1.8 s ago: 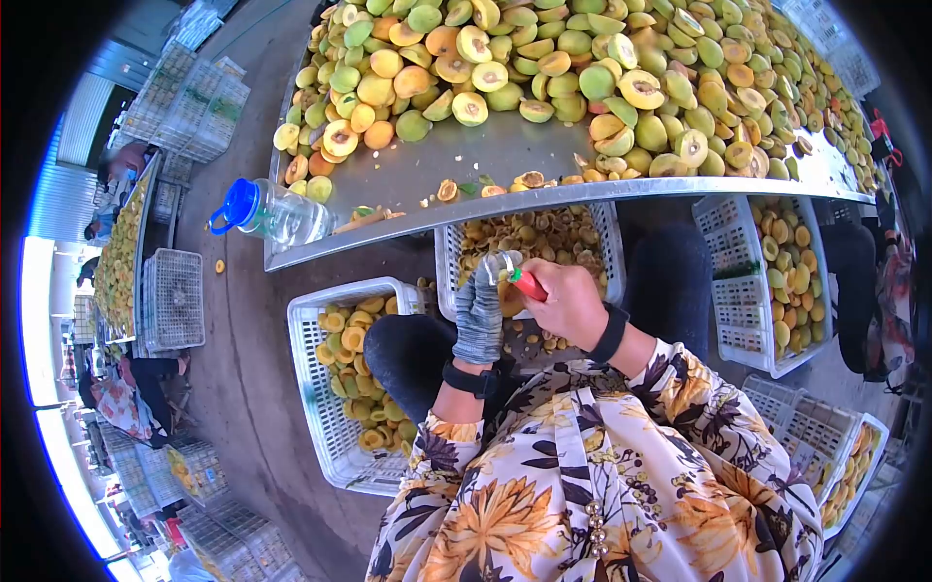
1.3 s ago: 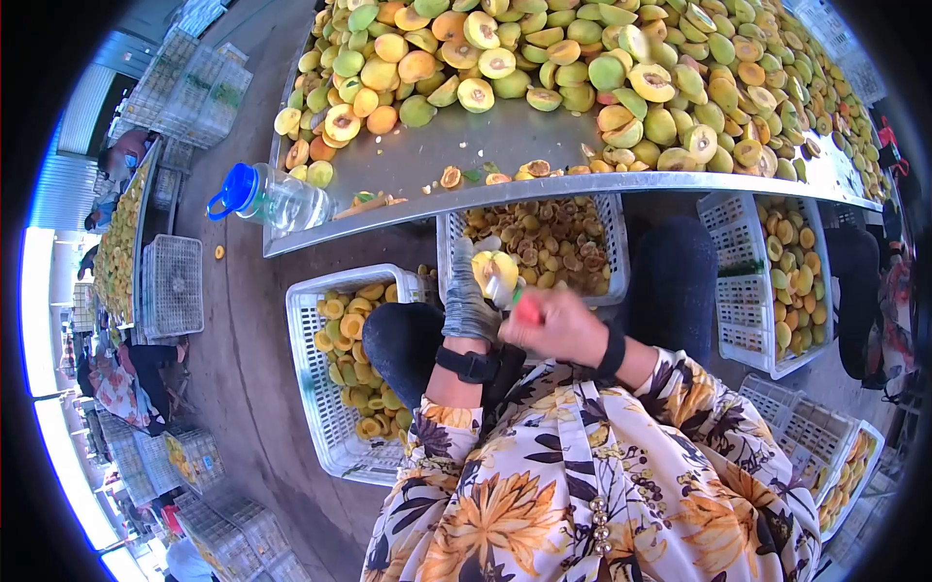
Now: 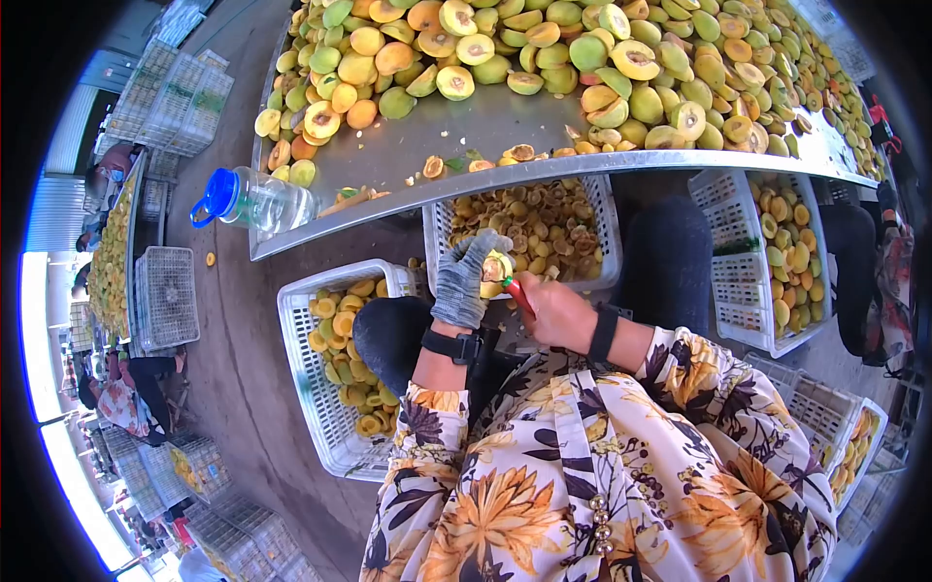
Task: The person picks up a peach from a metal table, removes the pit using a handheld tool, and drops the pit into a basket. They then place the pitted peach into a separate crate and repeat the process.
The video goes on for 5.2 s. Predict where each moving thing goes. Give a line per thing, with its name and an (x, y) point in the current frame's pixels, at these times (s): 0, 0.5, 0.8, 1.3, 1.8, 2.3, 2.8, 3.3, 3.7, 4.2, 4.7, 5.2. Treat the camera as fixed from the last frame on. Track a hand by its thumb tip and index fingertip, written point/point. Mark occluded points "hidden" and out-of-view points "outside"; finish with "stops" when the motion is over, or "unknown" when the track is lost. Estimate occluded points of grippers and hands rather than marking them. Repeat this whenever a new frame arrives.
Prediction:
red-handled pitting tool: (517, 294) (521, 278) (514, 291) (524, 265) (520, 275) (514, 283) (520, 295) (512, 296) (506, 293) (506, 304) stops
small yellow-green peach half: (495, 272) (509, 249) (493, 270) (496, 245) (501, 252) (491, 256) (504, 263) (503, 262) (492, 261) (497, 264) (492, 272) (485, 275)
left hand: (484, 235)/(496, 236) (480, 221)/(497, 216) (491, 230)/(501, 235) (461, 211)/(484, 210) (475, 221)/(471, 206) (484, 215)/(505, 218) (494, 224)/(496, 225) (500, 217)/(503, 217) (482, 222)/(489, 219) (482, 222)/(490, 220) (473, 230)/(497, 242) (462, 227)/(493, 243)
right hand: (527, 312)/(527, 292) (523, 298)/(528, 280) (523, 309)/(524, 291) (530, 287)/(535, 267) (529, 297)/(532, 277) (520, 301)/(519, 284) (526, 328)/(522, 318) (514, 320)/(511, 309) (506, 329)/(498, 319) (501, 344)/(495, 333) stops

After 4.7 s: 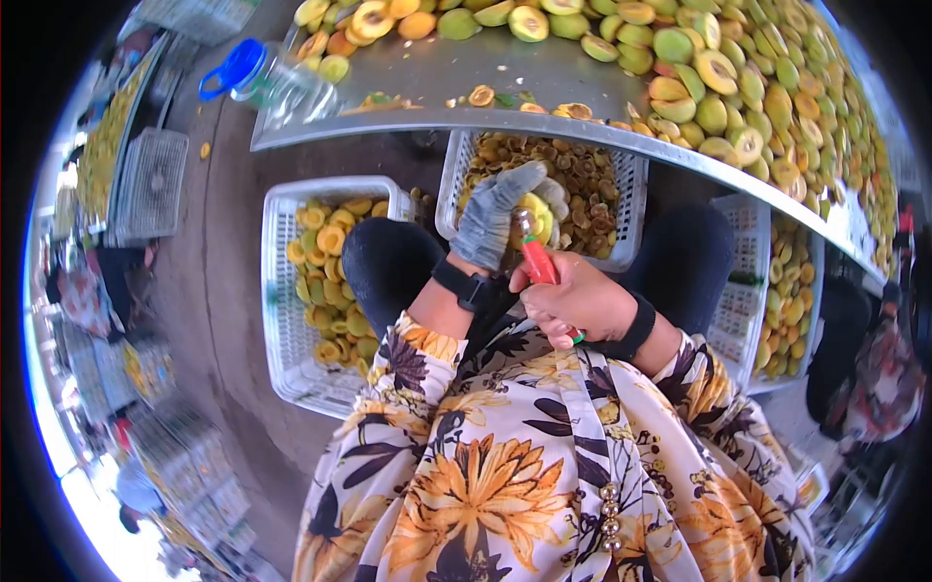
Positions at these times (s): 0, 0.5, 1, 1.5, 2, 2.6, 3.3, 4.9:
red-handled pitting tool: (536, 258) (532, 261) (569, 223) (551, 234) (672, 240) (634, 154) (566, 219) (550, 237)
small yellow-green peach half: (534, 220) (522, 221) (460, 207) hidden hidden hidden hidden hidden
yellow peach half: (529, 23) (529, 23) (529, 23) (529, 23) (538, 24) (590, 141) (560, 166) hidden
left hand: (529, 168)/(548, 191) (514, 162)/(540, 190) (412, 162)/(466, 172) (341, 152)/(335, 136) (539, 29)/(514, 13) (569, 112)/(572, 104) (536, 134)/(547, 125) (413, 70)/(399, 43)
right hand: (525, 304)/(519, 292) (523, 300)/(515, 290) (557, 250)/(560, 234) (531, 268)/(547, 234) (644, 260)/(662, 227) (600, 160)/(592, 147) (567, 241)/(582, 226) (544, 270)/(555, 240)

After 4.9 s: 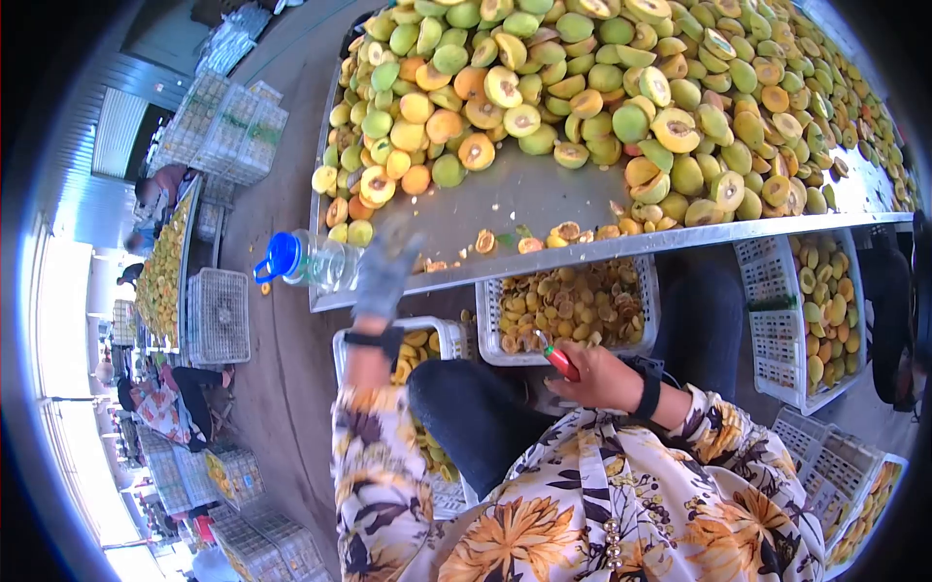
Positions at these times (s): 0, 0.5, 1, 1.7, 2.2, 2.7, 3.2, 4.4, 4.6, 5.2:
red-handled pitting tool: (558, 359) (625, 303) (585, 291) (575, 352) (559, 359) (560, 361) (546, 375) (544, 391) stops
orange-fleshed peach half with green skin: (476, 151) (497, 169) (541, 298) (556, 318) (536, 333) (546, 330) (548, 330) (557, 341) stops
left hand: (417, 246)/(399, 221) (497, 169)/(488, 160) (509, 291)/(529, 263) (548, 325)/(543, 288) (517, 303)/(543, 297) (536, 303)/(528, 282) (522, 315)/(525, 307) (521, 329)/(540, 325) (528, 325)/(535, 318) (520, 324)/(536, 325)
right hand: (556, 389)/(563, 360) (608, 325)/(621, 296) (558, 311)/(559, 282) (564, 375)/(574, 358) (561, 380)/(563, 365) (562, 384)/(564, 369) (544, 408)/(543, 402) (542, 423)/(533, 415) (543, 416)/(537, 408) (542, 409)/(535, 403)

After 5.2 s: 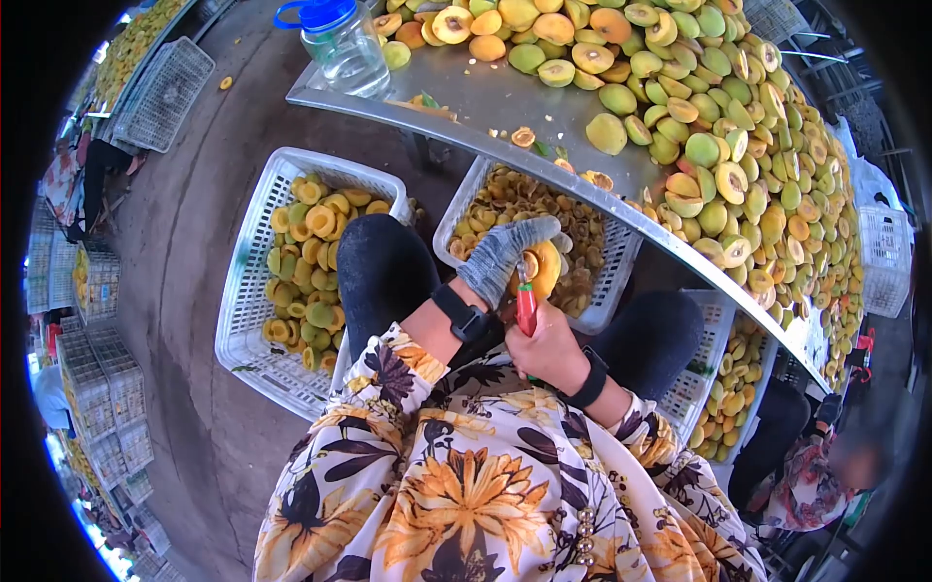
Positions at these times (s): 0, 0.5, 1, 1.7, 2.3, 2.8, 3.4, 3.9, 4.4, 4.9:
red-handled pitting tool: (526, 303) (507, 307) (584, 262) (561, 283) (544, 288) (590, 285) (658, 292) (736, 399) (585, 543) hidden
orange-fleshed peach half with green skin: (540, 269) (531, 255) (529, 241) hidden hidden (519, 242) stops
large yellow peach half: (606, 134) (606, 134) (606, 134) (606, 134) (606, 134) (606, 134) (597, 147) (583, 154) stops
left hand: (553, 227)/(561, 239) (539, 204)/(557, 229) (552, 215)/(532, 228) (532, 141)/(579, 173) (538, 178)/(535, 177) (600, 142)/(588, 129) (608, 166)/(599, 129) (428, 285)/(412, 289) (323, 367)/(314, 367) (316, 385)/(309, 385)
right hand: (511, 329)/(506, 318) (506, 318)/(506, 312) (553, 266)/(563, 262) (528, 307)/(539, 279) (505, 319)/(512, 290) (568, 300)/(582, 277) (641, 303)/(652, 288) (709, 411)/(714, 413) (565, 550)/(563, 546) (538, 538)/(537, 532)

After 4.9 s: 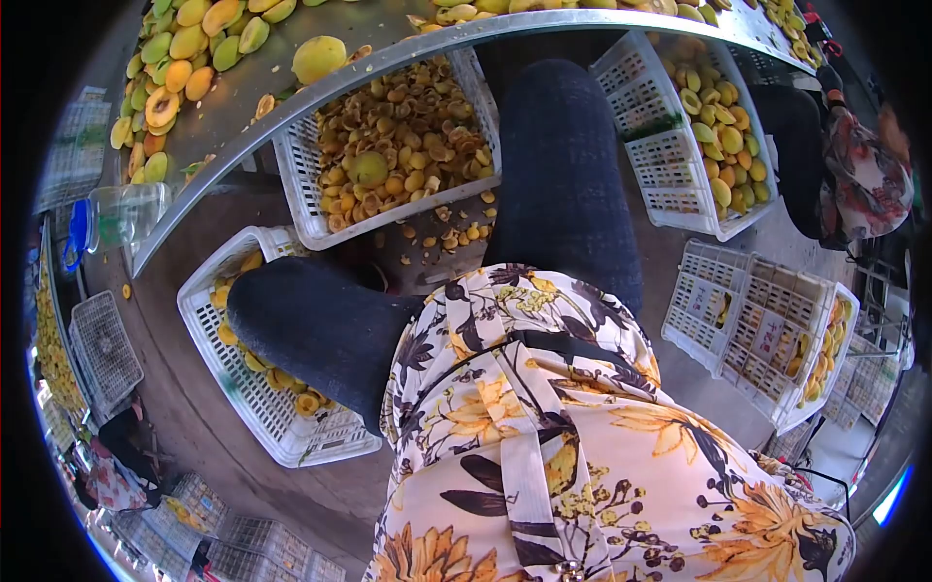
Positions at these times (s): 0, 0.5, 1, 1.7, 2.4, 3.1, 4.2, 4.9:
red-handled pitting tool: hidden hidden hidden (401, 149) outside hidden (446, 23) outside
large yellow peach half: (319, 60) (319, 60) (319, 60) (319, 60) (319, 60) (319, 60) (304, 100) (382, 161)
left hand: (322, 435)/(324, 437) (326, 436)/(327, 439) (334, 440)/(335, 442) (293, 223)/(300, 198) unknown
right hand: (629, 410)/(625, 404) (629, 408)/(624, 401) (669, 386)/(662, 374) (377, 207)/(374, 178) outside unknown

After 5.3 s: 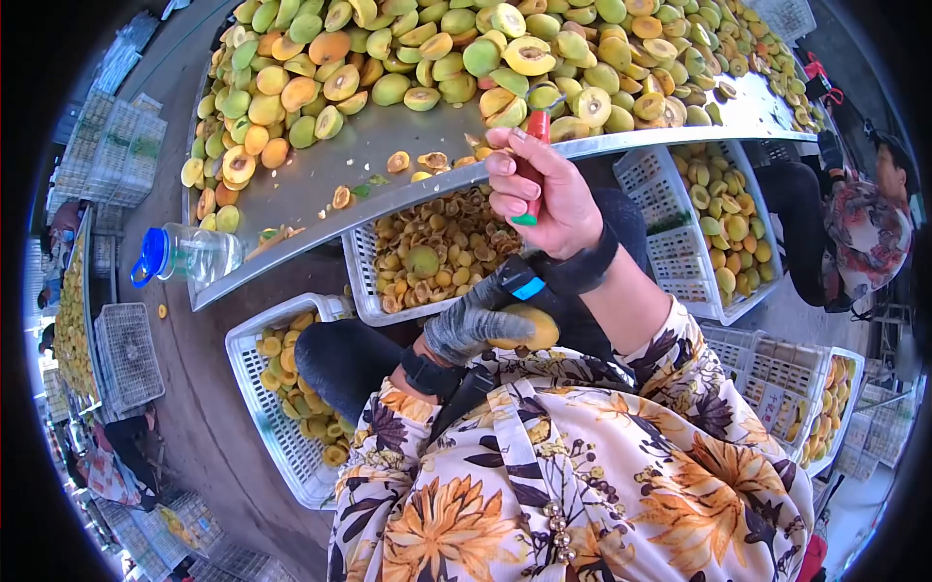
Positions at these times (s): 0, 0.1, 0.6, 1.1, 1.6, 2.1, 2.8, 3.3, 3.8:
red-handled pitting tool: (537, 138) (543, 135) (515, 111) (485, 164) (533, 151) (509, 175) (459, 285) (457, 301) (447, 289)
large yellow peach half: (526, 329) (525, 337) (527, 324) (514, 302) (505, 302) (442, 280) (425, 266) (421, 280) (427, 259)
left hand: (526, 331)/(539, 285) (530, 338)/(548, 286) (541, 325)/(542, 261) (538, 289)/(529, 251) (538, 317)/(528, 259) (401, 251)/(445, 238) (375, 236)/(413, 229) (392, 215)/(439, 238) (403, 230)/(408, 219)
right hand: (516, 133)/(491, 136) (513, 138)/(498, 141) (484, 136)/(498, 122) (487, 174)/(482, 144) (492, 162)/(506, 129) (485, 208)/(504, 176) (471, 305)/(471, 286) (474, 322)/(466, 304) (453, 311)/(451, 295)

